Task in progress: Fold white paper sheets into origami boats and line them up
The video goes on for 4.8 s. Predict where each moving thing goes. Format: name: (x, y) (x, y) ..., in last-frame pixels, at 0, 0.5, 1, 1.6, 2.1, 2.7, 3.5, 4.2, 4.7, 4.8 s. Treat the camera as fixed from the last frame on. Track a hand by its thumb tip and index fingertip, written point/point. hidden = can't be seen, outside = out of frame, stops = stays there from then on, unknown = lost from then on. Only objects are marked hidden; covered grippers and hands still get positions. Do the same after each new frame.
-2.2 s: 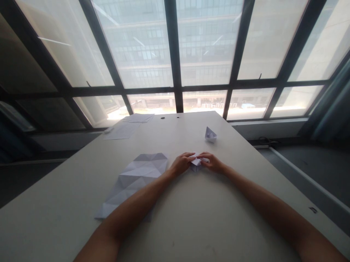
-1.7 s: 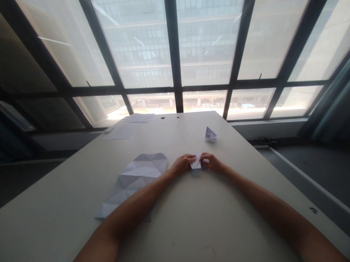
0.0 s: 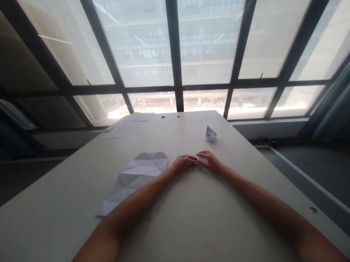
small white paper folded into a diamond: (197, 160) (197, 150) (197, 154) (195, 155) (196, 157) (196, 159) stops
left hand: (195, 164)/(199, 164) (192, 154)/(196, 154) (192, 151)/(190, 144) (191, 159)/(196, 158) (193, 162)/(199, 156) (195, 160)/(195, 160) (194, 160)/(196, 160) (198, 167)/(197, 154) (195, 163)/(196, 154) (195, 163)/(196, 155)
right hand: (198, 162)/(196, 156) (203, 155)/(202, 154) (204, 154)/(198, 152) (199, 164)/(195, 162) (201, 160)/(198, 156) (202, 165)/(198, 169) (203, 163)/(194, 163) (199, 165)/(194, 156) stops

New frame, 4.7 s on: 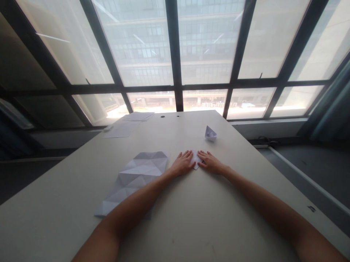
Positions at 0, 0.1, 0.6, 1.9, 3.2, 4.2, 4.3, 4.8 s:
right hand: (198, 164)/(195, 155) (198, 165)/(195, 156) (197, 167)/(195, 160) (200, 161)/(196, 153) (201, 160)/(196, 155) (200, 161)/(196, 154) (200, 161)/(196, 154) (204, 157)/(198, 153)

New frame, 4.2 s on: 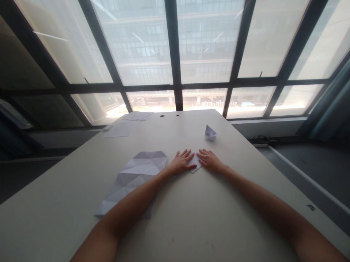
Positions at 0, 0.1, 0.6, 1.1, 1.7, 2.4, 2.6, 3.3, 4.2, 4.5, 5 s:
left hand: (196, 166)/(195, 154) (196, 164)/(195, 154) (191, 159)/(195, 154) (194, 163)/(195, 154) unknown

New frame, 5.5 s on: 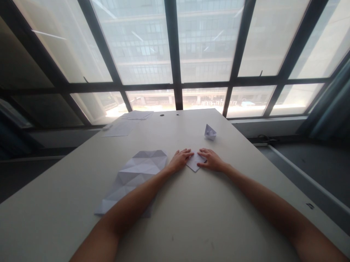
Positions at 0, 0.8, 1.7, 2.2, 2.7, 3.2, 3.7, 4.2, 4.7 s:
left hand: (189, 157)/(194, 154) (197, 167)/(195, 153) (196, 165)/(197, 153) (196, 167)/(198, 155) (197, 167)/(198, 154) (197, 168)/(199, 155) (196, 164)/(198, 155) (188, 160)/(196, 154) (195, 163)/(197, 154)
right hand: (198, 165)/(197, 153) (202, 155)/(197, 154) (198, 161)/(196, 153) (198, 164)/(195, 155) (198, 166)/(195, 154) (201, 157)/(198, 152) (198, 162)/(196, 154) (201, 157)/(197, 154) (200, 159)/(197, 154)

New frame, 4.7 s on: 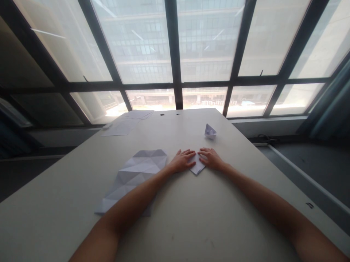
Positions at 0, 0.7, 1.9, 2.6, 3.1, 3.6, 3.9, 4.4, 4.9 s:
left hand: (195, 163)/(197, 154) (197, 169)/(199, 154) (197, 175)/(199, 164) (194, 164)/(200, 164) (193, 157)/(197, 157) (190, 154)/(193, 148) (190, 154)/(193, 150) (190, 156)/(193, 154) (197, 165)/(199, 154)
right hand: (200, 159)/(197, 154) (198, 163)/(197, 154) (200, 160)/(196, 158) (200, 157)/(196, 157) (199, 159)/(198, 160) (202, 154)/(199, 150) (203, 156)/(196, 149) (201, 158)/(195, 154) (202, 156)/(199, 147)

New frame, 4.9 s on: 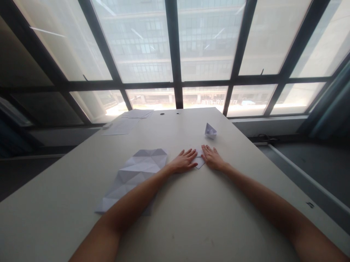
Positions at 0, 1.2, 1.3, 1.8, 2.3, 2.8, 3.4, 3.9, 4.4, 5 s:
left hand: (197, 165)/(199, 153) (194, 159)/(190, 148) (194, 160)/(194, 149) (196, 162)/(198, 152) (197, 163)/(199, 152) (197, 162)/(200, 155) (196, 163)/(201, 156) (196, 163)/(200, 157) (196, 163)/(201, 157) (192, 154)/(193, 159)
right hand: (202, 155)/(200, 146) (204, 155)/(200, 147) (204, 155)/(199, 146) (199, 159)/(195, 151) (195, 162)/(195, 150) (196, 161)/(197, 149) (201, 154)/(199, 150) (204, 154)/(204, 146) (206, 152)/(207, 145) (204, 153)/(205, 147)

